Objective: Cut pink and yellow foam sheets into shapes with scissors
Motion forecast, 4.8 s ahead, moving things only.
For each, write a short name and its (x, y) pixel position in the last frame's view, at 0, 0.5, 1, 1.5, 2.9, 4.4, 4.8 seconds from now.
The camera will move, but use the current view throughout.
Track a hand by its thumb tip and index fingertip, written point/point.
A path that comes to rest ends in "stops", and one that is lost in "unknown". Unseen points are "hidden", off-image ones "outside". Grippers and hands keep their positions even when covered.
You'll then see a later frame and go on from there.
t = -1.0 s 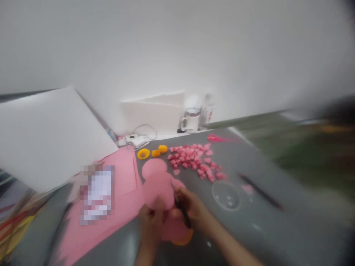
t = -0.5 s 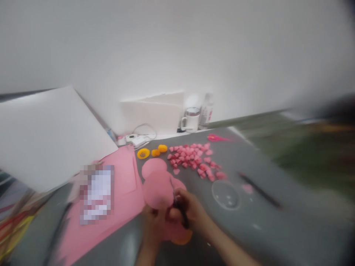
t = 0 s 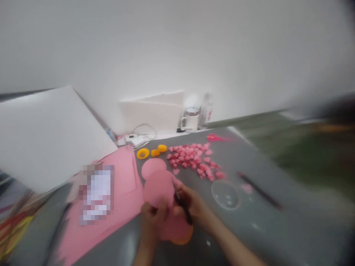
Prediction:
left hand: (166, 199)/(161, 217) (156, 194)/(154, 210) (161, 194)/(159, 215) (164, 196)/(160, 213) (160, 194)/(158, 208) (169, 197)/(166, 212) (166, 196)/(163, 213)
right hand: (177, 216)/(171, 198) (170, 218)/(172, 202) (168, 219)/(170, 200) (167, 215)/(170, 201) (171, 216)/(173, 198) (177, 213)/(171, 192) (175, 212)/(173, 195)

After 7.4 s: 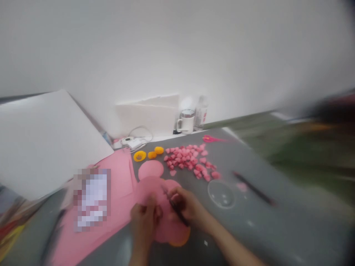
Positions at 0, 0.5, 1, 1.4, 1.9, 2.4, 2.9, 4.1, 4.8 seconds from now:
left hand: (155, 197)/(154, 218) (159, 197)/(156, 217) (161, 197)/(160, 212) (166, 200)/(162, 215) (160, 196)/(160, 210) (156, 196)/(152, 209) (160, 197)/(159, 210) (152, 194)/(151, 207) (158, 196)/(155, 211)
right hand: (166, 219)/(170, 201) (169, 221)/(170, 197) (164, 214)/(170, 199) (170, 216)/(170, 193) (170, 212)/(173, 197) (168, 220)/(172, 202) (167, 212)/(170, 198) (170, 218)/(174, 200) (170, 218)/(172, 199)

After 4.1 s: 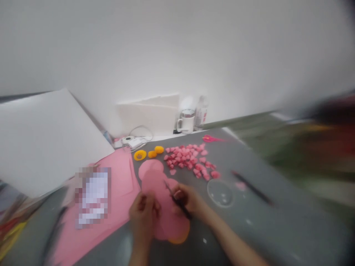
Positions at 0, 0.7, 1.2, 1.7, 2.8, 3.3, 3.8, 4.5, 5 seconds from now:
pink foam circle: (154, 185) (157, 189) (155, 190) (158, 190) (159, 188) (157, 186) (157, 191) (159, 189) (160, 190)
left hand: (152, 192)/(151, 205) (158, 194)/(155, 209) (163, 196)/(160, 209) (165, 196)/(163, 212) (163, 197)/(160, 211) (154, 193)/(155, 209) (157, 196)/(156, 212) (162, 197)/(160, 211) (165, 197)/(162, 212)

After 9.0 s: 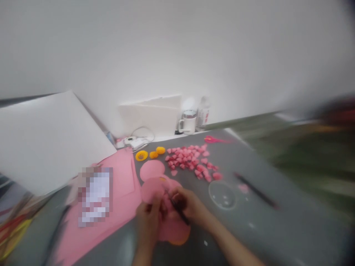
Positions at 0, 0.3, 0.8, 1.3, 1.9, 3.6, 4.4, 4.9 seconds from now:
left hand: (160, 196)/(161, 210) (162, 198)/(161, 213) (163, 197)/(161, 212) (162, 197)/(160, 214) (162, 196)/(161, 217) (152, 194)/(155, 209) (154, 195)/(156, 211) (161, 196)/(160, 212)

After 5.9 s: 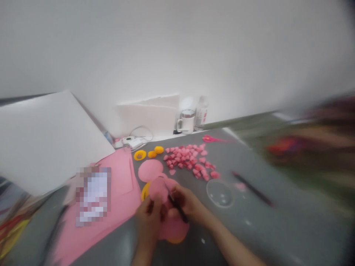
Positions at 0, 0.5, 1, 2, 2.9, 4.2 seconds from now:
left hand: (159, 196)/(159, 211) (151, 194)/(154, 207) (163, 197)/(161, 212) (161, 196)/(159, 212) (151, 192)/(154, 206) (160, 196)/(157, 213)

